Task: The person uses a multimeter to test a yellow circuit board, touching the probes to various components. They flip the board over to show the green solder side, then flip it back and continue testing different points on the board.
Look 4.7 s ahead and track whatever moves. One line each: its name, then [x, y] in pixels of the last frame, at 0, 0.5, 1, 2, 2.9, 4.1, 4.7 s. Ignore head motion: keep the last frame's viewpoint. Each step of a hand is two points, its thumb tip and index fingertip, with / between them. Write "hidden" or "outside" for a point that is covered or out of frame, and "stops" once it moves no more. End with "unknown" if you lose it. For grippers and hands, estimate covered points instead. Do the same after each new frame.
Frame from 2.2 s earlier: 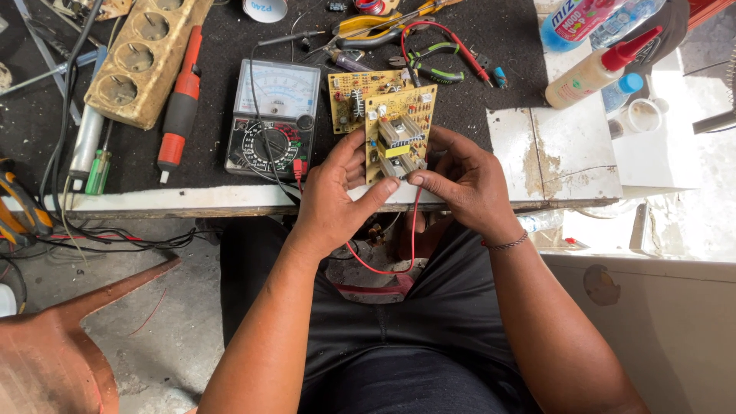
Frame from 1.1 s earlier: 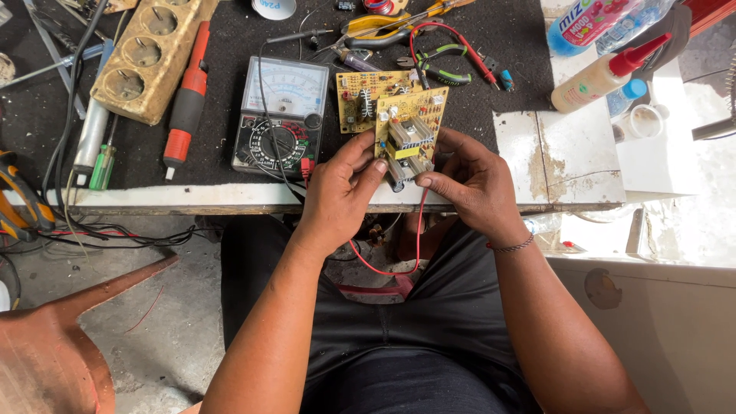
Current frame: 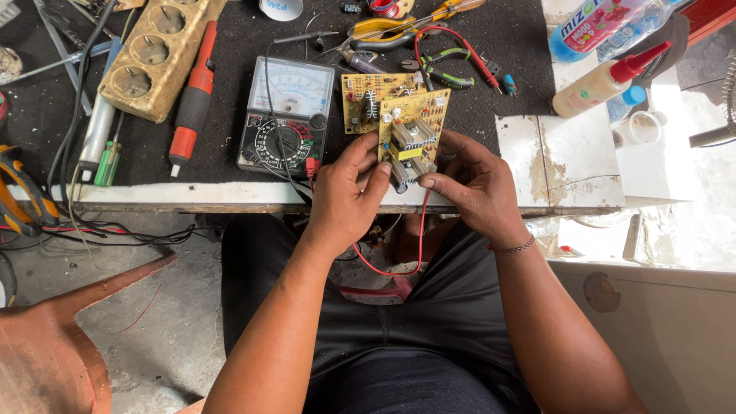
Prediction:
yellow circuit board with heatsinks: [412, 137] [411, 137] [410, 135] [410, 149] [411, 150] [416, 160] [418, 161]
left hand: [390, 166]/[389, 131] [394, 163]/[389, 132] [400, 161]/[391, 132] [397, 162]/[394, 139] [399, 162]/[394, 139] [403, 168]/[401, 145] [405, 171]/[403, 146]
right hand: [424, 178]/[438, 134] [424, 180]/[438, 136] [425, 178]/[438, 136] [446, 169]/[440, 150] [438, 167]/[439, 154] [451, 148]/[443, 170] [436, 157]/[446, 169]

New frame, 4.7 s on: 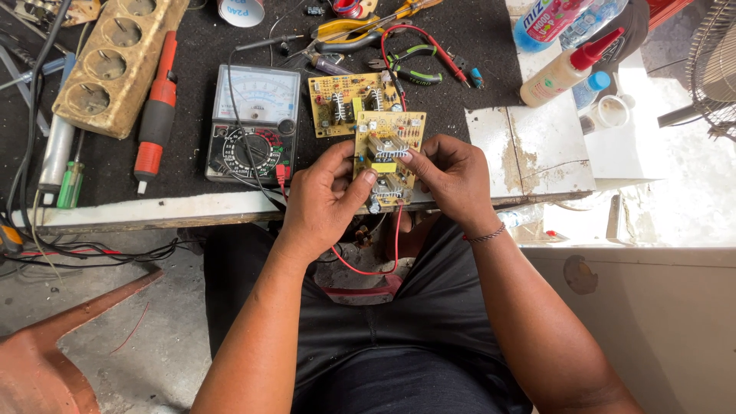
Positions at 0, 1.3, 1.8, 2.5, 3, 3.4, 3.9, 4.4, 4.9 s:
left hand: [373, 171]/[370, 146] [370, 168]/[368, 145] [371, 168]/[369, 145] [371, 167]/[367, 144] [372, 169]/[369, 145] [370, 166]/[368, 145] [395, 167]/[365, 151] [387, 161]/[369, 157] [366, 161]/[371, 151]

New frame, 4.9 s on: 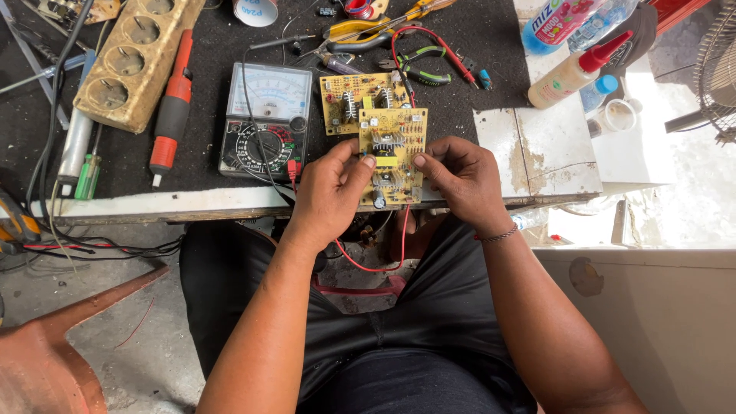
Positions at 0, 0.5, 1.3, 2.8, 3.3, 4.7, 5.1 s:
left hand: [377, 157]/[381, 148] [382, 158]/[384, 146] [384, 156]/[386, 147] [369, 143]/[359, 129] [379, 152]/[367, 131] stops
right hand: [416, 156]/[422, 161] [401, 158]/[422, 158] [407, 153]/[422, 158] [428, 175]/[419, 151] [425, 165]/[420, 151] [431, 174]/[422, 151] [431, 176]/[421, 149]

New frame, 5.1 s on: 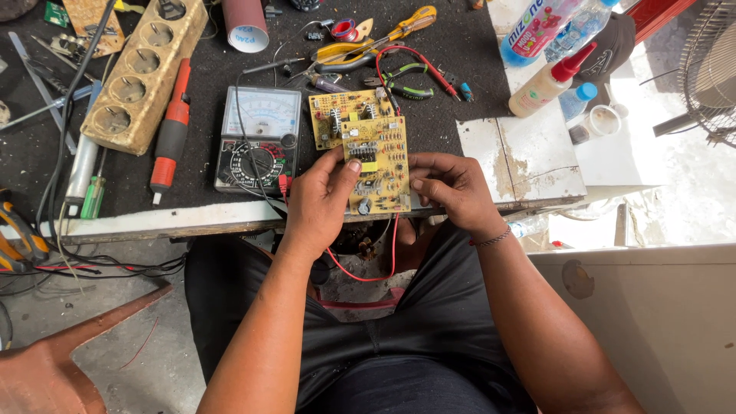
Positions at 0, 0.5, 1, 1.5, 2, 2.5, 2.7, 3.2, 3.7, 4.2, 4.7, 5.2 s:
left hand: [359, 160]/[353, 143] [363, 163]/[359, 145] [374, 169]/[354, 141] [387, 191]/[349, 136] stops
right hand: [416, 185]/[406, 160] [415, 183]/[405, 160] [413, 179]/[405, 158] [413, 176]/[407, 156] [412, 176]/[406, 155] [407, 173]/[406, 156] [416, 170]/[407, 158] [416, 179]/[407, 156] [418, 171]/[409, 157] [410, 177]/[408, 155] stops

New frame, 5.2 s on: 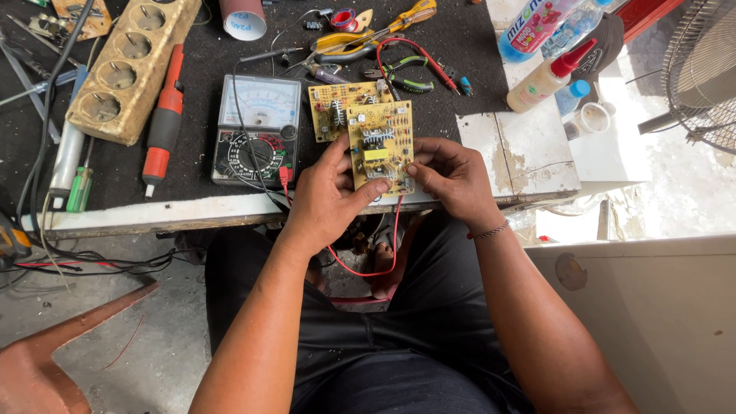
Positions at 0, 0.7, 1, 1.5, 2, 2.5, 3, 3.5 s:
yellow circuit board with heatsinks: [382, 148] [358, 145] [354, 147] [356, 146] [355, 143] [353, 141] [350, 142] [346, 141]
left hand: [391, 185]/[352, 132] [383, 180]/[348, 143] [380, 181]/[343, 142] [382, 183]/[344, 142] [378, 177]/[342, 143] [373, 176]/[342, 143] stops
right hand: [408, 171]/[408, 148] [490, 115]/[481, 104] [454, 87]/[458, 74] [449, 74]/[457, 59] [459, 87]/[461, 74] [414, 29]/[405, 10] [427, 14]/[412, 9] [324, 81]/[330, 73]

